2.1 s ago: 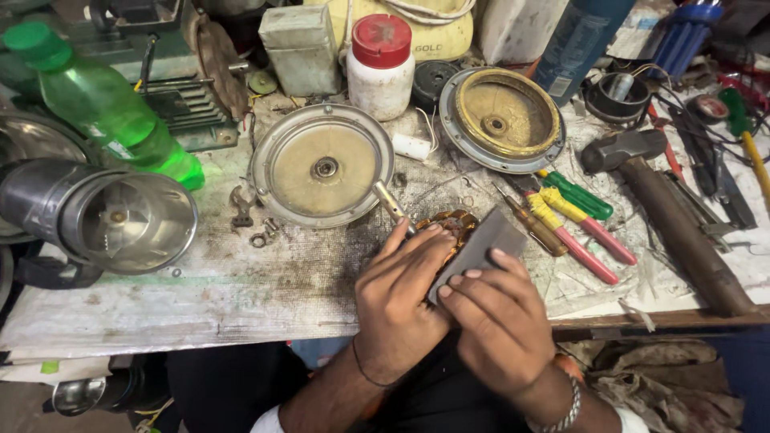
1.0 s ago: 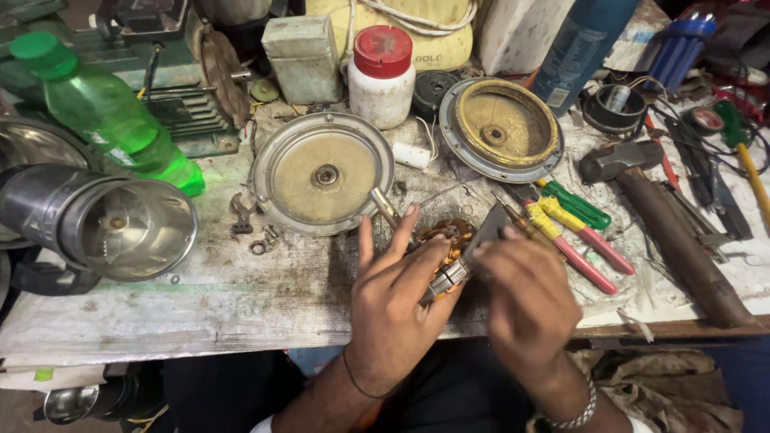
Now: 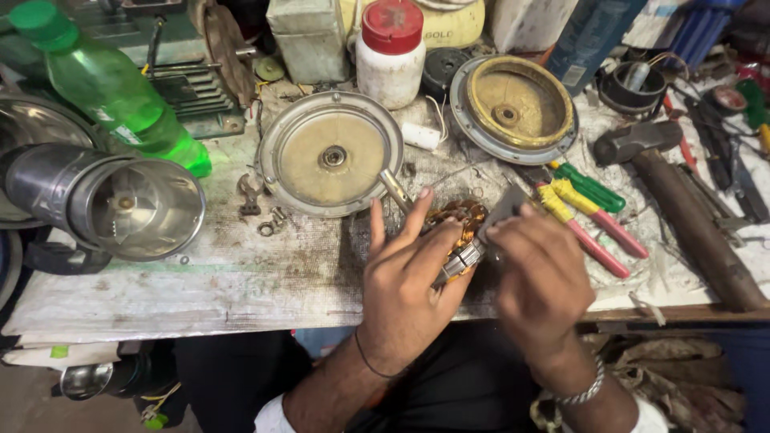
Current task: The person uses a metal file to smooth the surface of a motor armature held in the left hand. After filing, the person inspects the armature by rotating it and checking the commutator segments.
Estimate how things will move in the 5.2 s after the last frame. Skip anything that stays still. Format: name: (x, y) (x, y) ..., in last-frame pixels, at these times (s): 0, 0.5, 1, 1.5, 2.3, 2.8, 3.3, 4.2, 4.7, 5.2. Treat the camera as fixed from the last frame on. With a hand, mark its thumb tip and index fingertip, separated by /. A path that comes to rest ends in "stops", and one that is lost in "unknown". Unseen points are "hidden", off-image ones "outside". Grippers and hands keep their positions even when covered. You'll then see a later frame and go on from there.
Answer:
copper-wound motor armature with shaft: (457, 236) (458, 237) (458, 248) (433, 242) (420, 249) (420, 234) (427, 236) (424, 228) stops
dark gray sandpaper piece: (504, 209) (507, 216) (577, 174) stops
left hand: (468, 264)/(458, 227) (472, 266)/(466, 227) (427, 275)/(445, 261) (381, 255)/(408, 236) (412, 316)/(401, 196) (413, 294)/(406, 212) (430, 295)/(404, 222) (424, 287)/(397, 236) (420, 281)/(401, 239) (426, 285)/(402, 240)
right hand: (508, 257)/(489, 241) (504, 255)/(493, 243) (572, 195)/(564, 192) (517, 221)/(528, 190) (422, 251)/(433, 229) (441, 233)/(445, 209) (461, 251)/(468, 233) (425, 277)/(427, 254) stops

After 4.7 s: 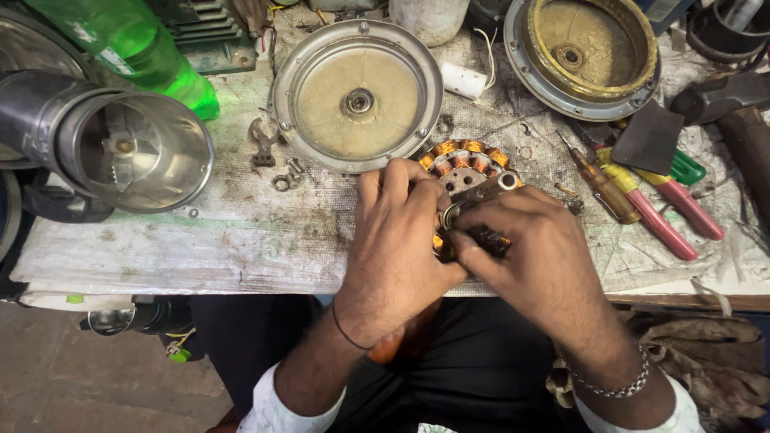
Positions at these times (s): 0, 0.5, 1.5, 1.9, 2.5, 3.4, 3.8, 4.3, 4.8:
left hand: (456, 254)/(438, 204) (462, 258)/(440, 205) (453, 214)/(440, 203) (463, 214)/(453, 200) (451, 213)/(446, 209) (457, 212)/(445, 209) (463, 212)/(462, 196) (458, 213)/(449, 209) (482, 271)/(448, 188)
right hand: (460, 244)/(467, 225) (457, 247)/(468, 221) (476, 257)/(475, 219) (479, 252)/(480, 224) (472, 223)/(473, 178) (478, 210)/(479, 187) (478, 207)/(480, 186) (481, 208)/(484, 187) (485, 199)/(488, 168)

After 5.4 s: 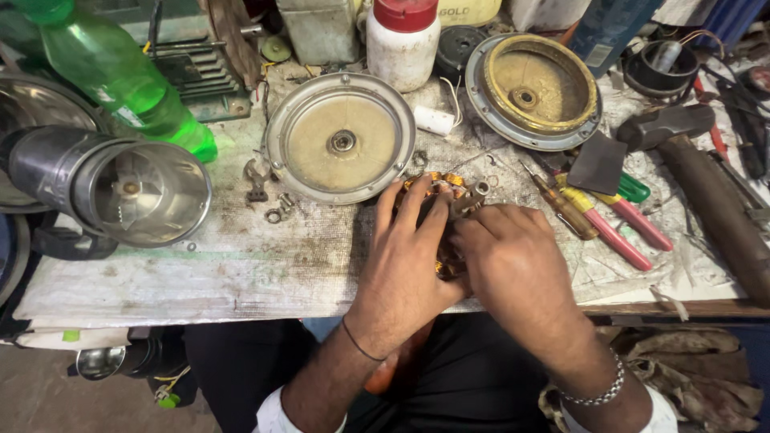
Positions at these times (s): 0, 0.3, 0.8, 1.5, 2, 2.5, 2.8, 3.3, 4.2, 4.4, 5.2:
left hand: (468, 278)/(440, 195) (471, 277)/(450, 191) (463, 279)/(457, 196) (462, 281)/(450, 198) (462, 286)/(457, 196) (467, 286)/(456, 199) (464, 283)/(458, 199) (447, 284)/(447, 201) (452, 263)/(457, 244) (453, 267)/(460, 247) (448, 261)/(453, 245)
right hand: (467, 247)/(464, 232) (467, 253)/(467, 232) (468, 257)/(463, 234) (478, 263)/(471, 236) (478, 264)/(465, 242) (464, 255)/(461, 228) (465, 258)/(453, 234) (461, 261)/(495, 224) (483, 255)/(487, 237) (482, 257)/(487, 244) (477, 256)/(462, 239)

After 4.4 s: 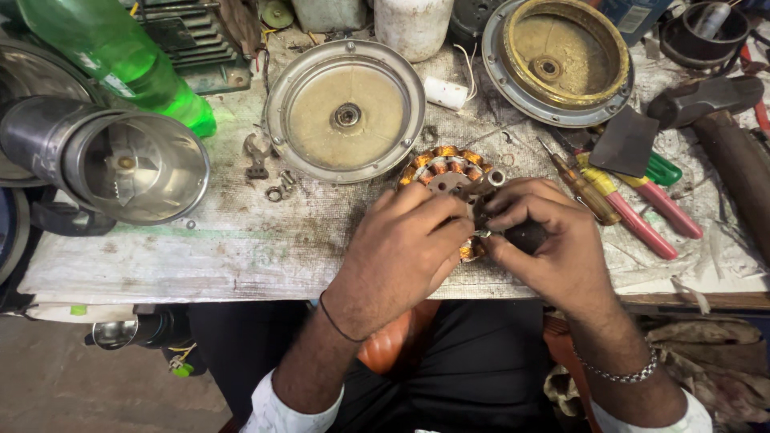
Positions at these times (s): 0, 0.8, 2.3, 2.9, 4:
left hand: (460, 253)/(467, 232) (454, 246)/(460, 229) (464, 241)/(454, 178) (462, 239)/(455, 191) (459, 247)/(440, 223)
right hand: (492, 242)/(497, 228) (486, 242)/(471, 223) stops

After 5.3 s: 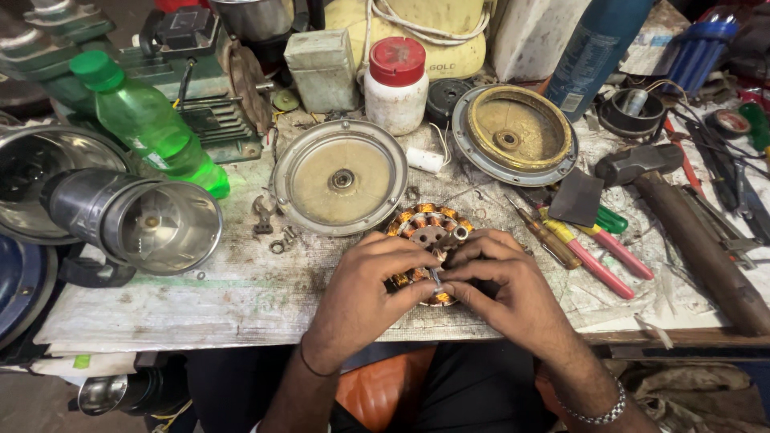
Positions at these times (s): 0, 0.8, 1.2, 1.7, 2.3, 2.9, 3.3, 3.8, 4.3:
left hand: (435, 292)/(433, 262) (425, 262)/(422, 258) (433, 275)/(424, 259) (431, 274)/(427, 262) (432, 272)/(433, 264) (433, 288)/(426, 276) (430, 288)/(429, 275) (430, 283)/(422, 265) (437, 267)/(426, 244)

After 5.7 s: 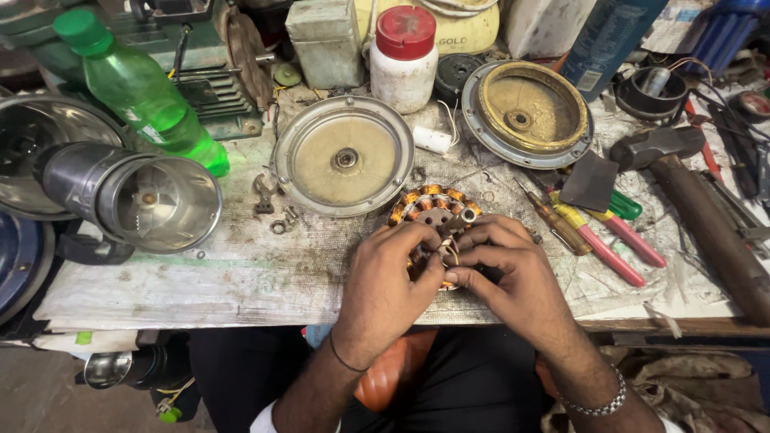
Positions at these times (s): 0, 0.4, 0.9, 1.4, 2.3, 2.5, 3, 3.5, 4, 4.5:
left hand: (437, 258)/(434, 242) (435, 253)/(434, 242) (432, 253)/(435, 236) (423, 256)/(420, 240) (414, 264)/(419, 254) (422, 261)/(429, 245) (418, 238)/(412, 237) (420, 245)/(416, 234) (417, 237)/(414, 229) (422, 251)/(414, 232)
right hand: (449, 280)/(454, 262) (459, 280)/(455, 245) (460, 277)/(456, 252) (451, 287)/(436, 264) (449, 286)/(435, 265) (449, 285)/(437, 264) (460, 293)/(431, 264) (460, 289)/(434, 262) (464, 289)/(432, 266) (464, 290)/(435, 271)

